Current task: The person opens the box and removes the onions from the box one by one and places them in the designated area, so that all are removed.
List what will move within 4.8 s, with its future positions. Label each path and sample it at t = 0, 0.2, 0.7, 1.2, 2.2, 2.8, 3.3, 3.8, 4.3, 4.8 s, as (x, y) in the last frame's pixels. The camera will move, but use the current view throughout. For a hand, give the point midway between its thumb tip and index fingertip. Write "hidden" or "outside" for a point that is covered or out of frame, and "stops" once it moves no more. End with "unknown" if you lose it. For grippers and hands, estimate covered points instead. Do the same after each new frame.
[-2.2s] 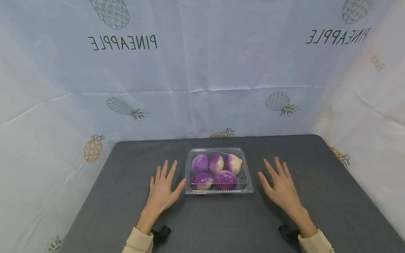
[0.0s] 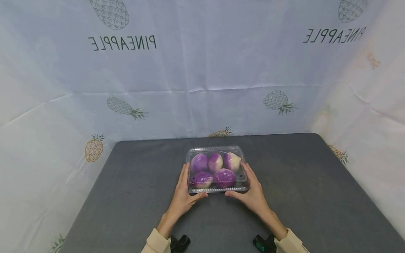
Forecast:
left hand: (197, 180) (197, 180) (198, 178) (195, 177) (188, 177) (188, 177) unknown
right hand: (235, 180) (235, 180) (234, 178) (236, 177) (237, 178) (238, 179) (239, 179) (238, 182) (238, 183) (239, 191)

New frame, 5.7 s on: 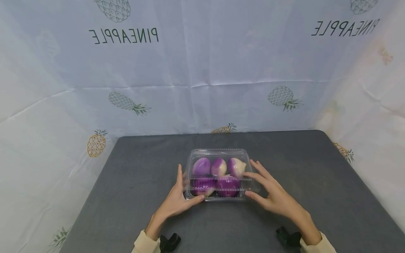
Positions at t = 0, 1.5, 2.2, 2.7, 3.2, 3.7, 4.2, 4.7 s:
right hand: (246, 186) (253, 140) (252, 134) (248, 138) (247, 142) (245, 147) (248, 147) (238, 166)

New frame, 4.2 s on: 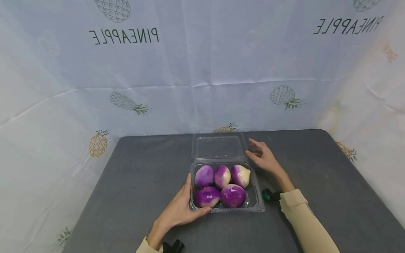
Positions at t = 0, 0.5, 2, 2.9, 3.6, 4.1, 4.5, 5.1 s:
purple and white onion: (240, 176) (240, 176) (241, 177) (245, 164) (253, 159) (269, 158) (272, 163) (272, 166)
right hand: (249, 147) (239, 166) (238, 180) (243, 167) (252, 160) (269, 158) (272, 163) (273, 167)

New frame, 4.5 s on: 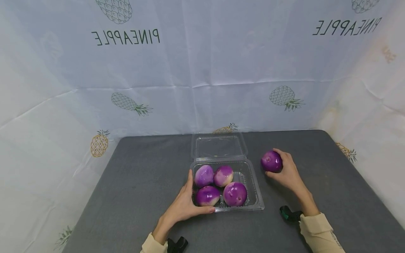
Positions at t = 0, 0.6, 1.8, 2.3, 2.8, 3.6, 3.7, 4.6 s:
purple and white onion: (271, 162) (272, 166) (274, 166) (274, 166) (276, 167) stops
right hand: (272, 163) (273, 166) (273, 166) (273, 165) (274, 165) (261, 168) (256, 172) (231, 178)

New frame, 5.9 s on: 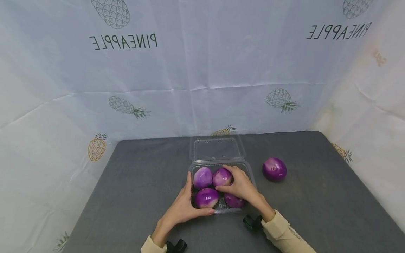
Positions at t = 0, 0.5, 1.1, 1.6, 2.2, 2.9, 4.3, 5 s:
purple and white onion: (222, 178) (223, 176) (225, 173) (230, 170) (244, 167) (261, 165) (298, 164) (299, 166)
right hand: (220, 179) (220, 177) (223, 174) (229, 173) (243, 170) (261, 168) (300, 166) (301, 168)

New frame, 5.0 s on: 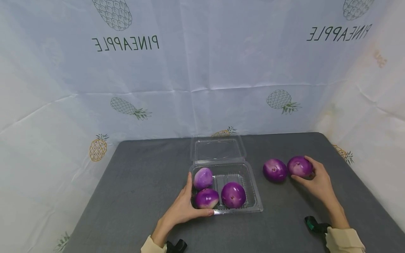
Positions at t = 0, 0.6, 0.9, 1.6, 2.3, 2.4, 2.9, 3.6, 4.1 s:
right hand: (302, 169) (299, 171) (299, 171) (300, 171) (293, 165) (288, 165) (270, 170) (251, 184) (239, 193)

